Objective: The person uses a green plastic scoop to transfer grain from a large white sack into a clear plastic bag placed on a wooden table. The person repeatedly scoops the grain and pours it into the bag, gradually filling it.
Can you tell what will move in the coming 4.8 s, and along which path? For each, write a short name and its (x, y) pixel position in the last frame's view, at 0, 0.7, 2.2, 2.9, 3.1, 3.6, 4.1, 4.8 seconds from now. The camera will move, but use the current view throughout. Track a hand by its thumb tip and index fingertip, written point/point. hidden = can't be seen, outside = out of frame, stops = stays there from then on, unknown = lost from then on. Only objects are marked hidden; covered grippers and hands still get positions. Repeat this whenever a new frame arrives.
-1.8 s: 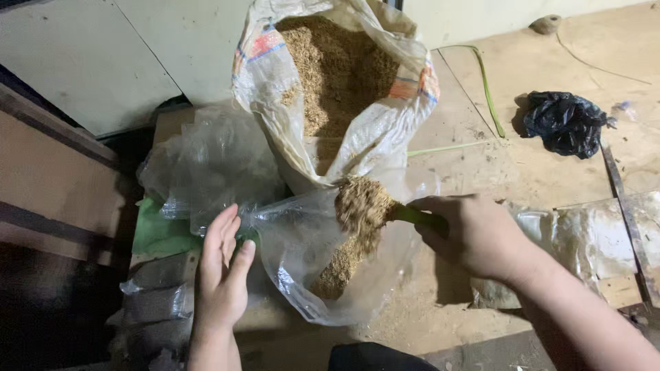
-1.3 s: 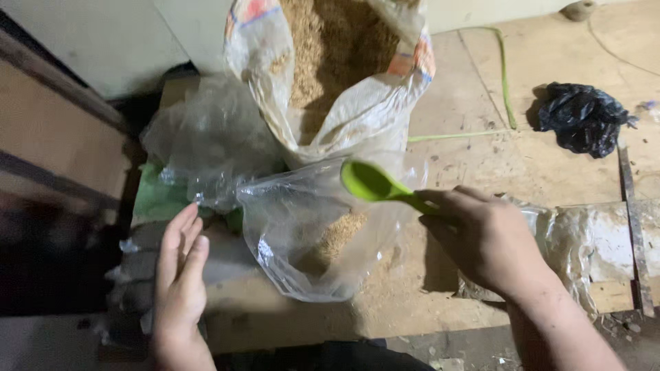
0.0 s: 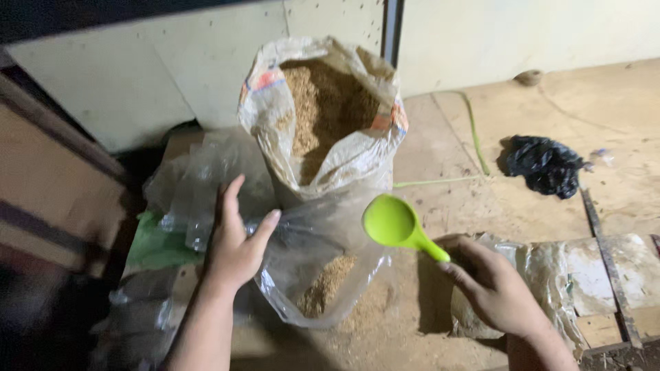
green plastic scoop: (406, 231) (351, 98) (328, 107) (324, 116) (325, 136) (336, 215) (413, 238) (374, 226)
left hand: (274, 212)/(240, 173) (284, 178)/(278, 132) (284, 133)/(259, 110) (249, 131)/(243, 112) (236, 140)/(234, 120) (231, 213)/(216, 177) (249, 276)/(237, 234) (264, 285)/(265, 269)
right hand: (441, 265)/(435, 251) (351, 110)/(364, 123) (334, 121)/(335, 114) (340, 123)/(327, 112) (346, 142)/(331, 130) (375, 233)/(353, 212) (421, 277)/(419, 259) (409, 243)/(407, 220)

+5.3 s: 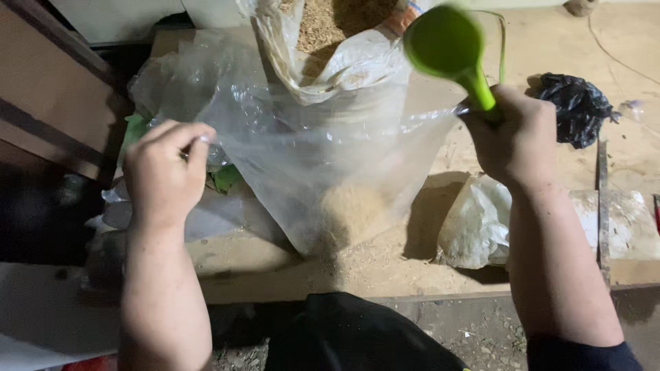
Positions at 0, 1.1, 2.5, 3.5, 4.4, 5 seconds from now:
green plastic scoop: (461, 64) (476, 74) hidden (347, 3) (359, 21) (344, 49)
clear plastic bag with grain: (332, 173) (310, 187) stops
left hand: (207, 138)/(211, 136) (205, 156)/(207, 131) (289, 80)/(272, 18) (241, 51)/outside (237, 84)/(224, 27) (291, 88)/(286, 29)
right hand: (461, 111)/(476, 115) (465, 130)/(461, 122) (330, 44)/(333, 35) (362, 9)/(363, 4) (387, 46)/(379, 34) (360, 53)/(360, 49)

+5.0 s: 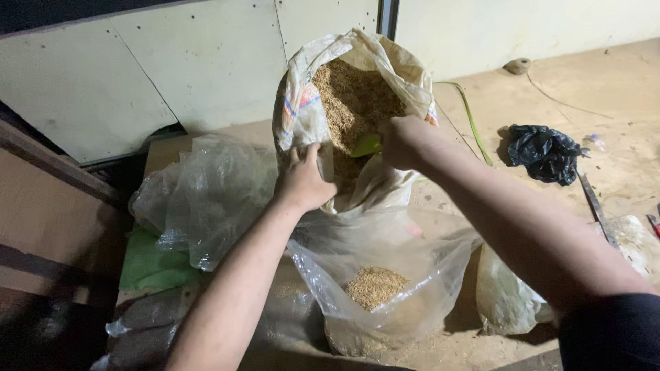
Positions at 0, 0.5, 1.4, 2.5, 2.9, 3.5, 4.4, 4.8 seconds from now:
green plastic scoop: (369, 145) (354, 126) (372, 106) (445, 164) (476, 160) (523, 160) (589, 198) (530, 223)
clear plastic bag with grain: (382, 286) (382, 286) (382, 286) (382, 286) (393, 274) (400, 262) (386, 266) (386, 266)
left hand: (328, 189)/(312, 137) (336, 190)/(321, 148) (326, 166)/(305, 130) (287, 210)/(242, 190) (295, 234)/(279, 205) (302, 237)/(284, 219) (291, 315)/(302, 320) (267, 312)/(270, 339)
right hand: (387, 147)/(383, 143) (362, 132)/(361, 127) (390, 112)/(391, 109) (464, 203)/(490, 194) (483, 209)/(486, 205) (516, 196)/(533, 194) (595, 261)/(582, 244) (564, 281)/(554, 253)

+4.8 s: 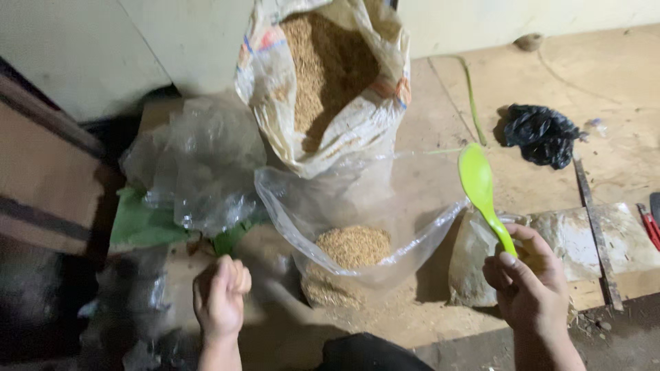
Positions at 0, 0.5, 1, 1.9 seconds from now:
green plastic scoop: (484, 201) (458, 198) (427, 183) (449, 169)
left hand: (220, 263)/(224, 288) (202, 259)/(210, 274) (179, 257)/(190, 271) (186, 260)/(194, 267)
right hand: (506, 258)/(503, 231) (460, 266)/(471, 235) (451, 255)/(445, 228) (469, 255)/(468, 238)

